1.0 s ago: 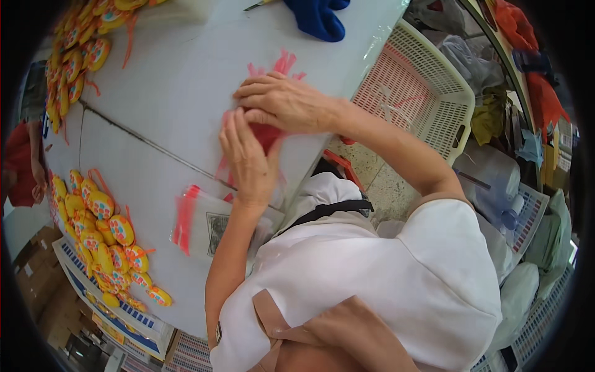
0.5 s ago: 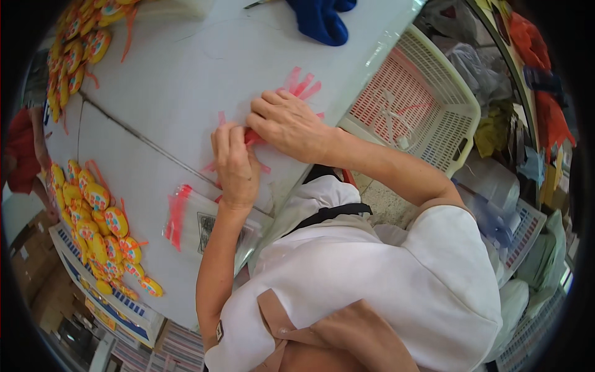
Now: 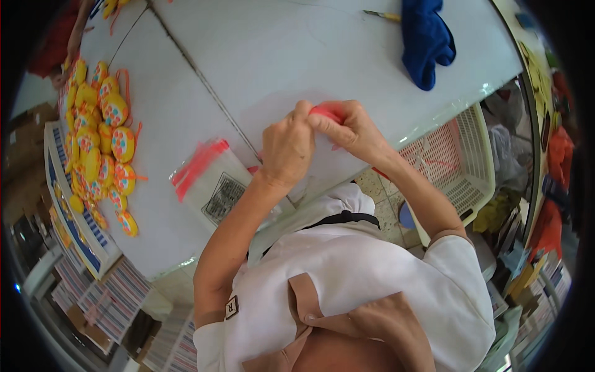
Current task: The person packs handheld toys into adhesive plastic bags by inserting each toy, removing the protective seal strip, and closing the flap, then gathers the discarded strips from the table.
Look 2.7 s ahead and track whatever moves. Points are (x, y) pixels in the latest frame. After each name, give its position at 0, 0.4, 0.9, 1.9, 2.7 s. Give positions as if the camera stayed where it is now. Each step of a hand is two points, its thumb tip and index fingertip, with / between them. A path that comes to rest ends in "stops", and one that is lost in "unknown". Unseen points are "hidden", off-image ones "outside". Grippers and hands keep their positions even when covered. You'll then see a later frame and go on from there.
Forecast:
bunch of pink seal strips: (324, 116) (313, 121) (254, 135) (180, 252) (184, 262)
left hand: (308, 118)/(309, 113) (305, 114)/(311, 141) (174, 166)/(187, 176) (188, 307)/(181, 304) (216, 298)/(215, 296)
right hand: (308, 121)/(308, 126) (292, 84)/(308, 103) (208, 106)/(213, 115) (158, 246)/(175, 246) (183, 269)/(184, 265)

